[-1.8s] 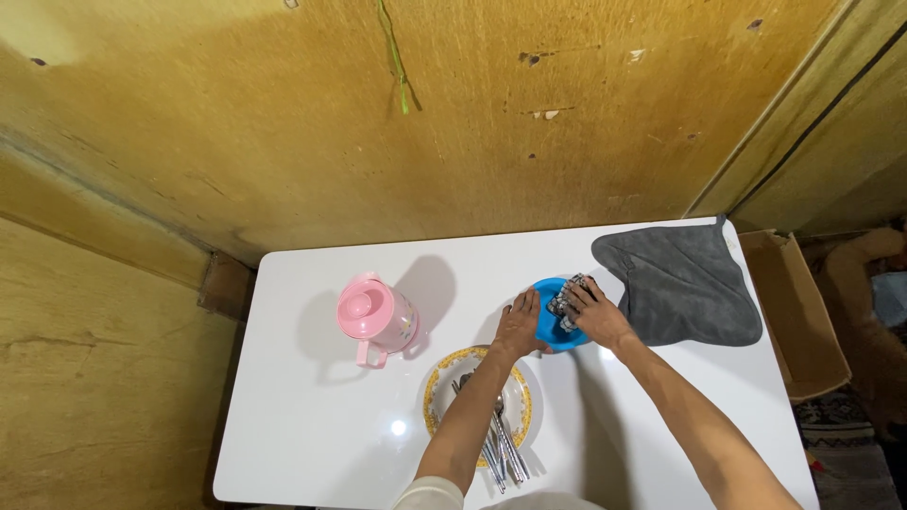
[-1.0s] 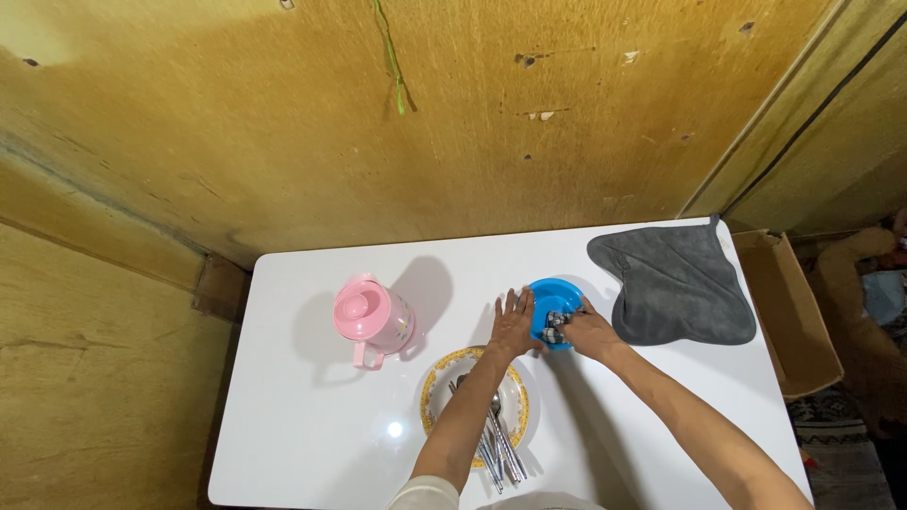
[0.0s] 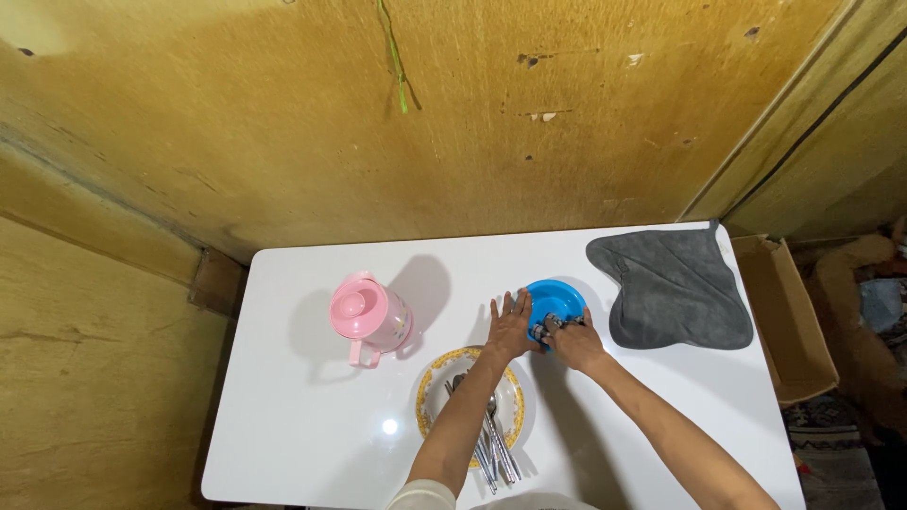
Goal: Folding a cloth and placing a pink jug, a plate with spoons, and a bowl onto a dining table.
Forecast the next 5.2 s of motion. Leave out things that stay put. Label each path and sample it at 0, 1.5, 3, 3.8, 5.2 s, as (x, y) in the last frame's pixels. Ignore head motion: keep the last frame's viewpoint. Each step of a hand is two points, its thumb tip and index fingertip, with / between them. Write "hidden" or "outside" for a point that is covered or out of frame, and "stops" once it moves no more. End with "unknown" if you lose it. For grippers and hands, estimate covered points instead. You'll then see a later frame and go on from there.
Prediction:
black-and-white patterned cloth: (548, 330) (572, 314) (587, 333) (587, 337) (582, 324)
left hand: (542, 357)/(527, 292) (542, 362)/(532, 297) (553, 381)/(534, 325) (567, 388)/(536, 327) (566, 389)/(539, 327)
right hand: (551, 340)/(554, 326) (570, 339)/(557, 319) (593, 357)/(577, 340) (595, 361)/(579, 344) (592, 343)/(572, 321)

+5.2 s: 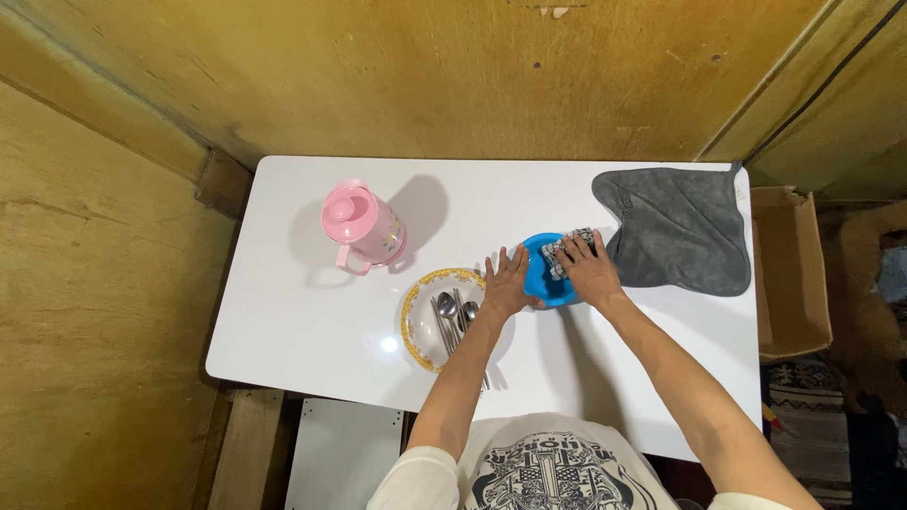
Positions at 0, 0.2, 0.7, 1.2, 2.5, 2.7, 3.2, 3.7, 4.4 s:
black-and-white patterned cloth: (565, 249) (569, 270) (564, 254) (567, 274) (561, 278) (572, 256) (560, 274) (569, 267) (569, 262)
right hand: (573, 268)/(557, 246) (578, 287)/(570, 267) (575, 268)/(561, 247) (570, 288)/(568, 269) (570, 294)/(568, 287) (578, 273)/(573, 258) (565, 284)/(564, 281) (574, 281)/(569, 268) (572, 281)/(568, 260)

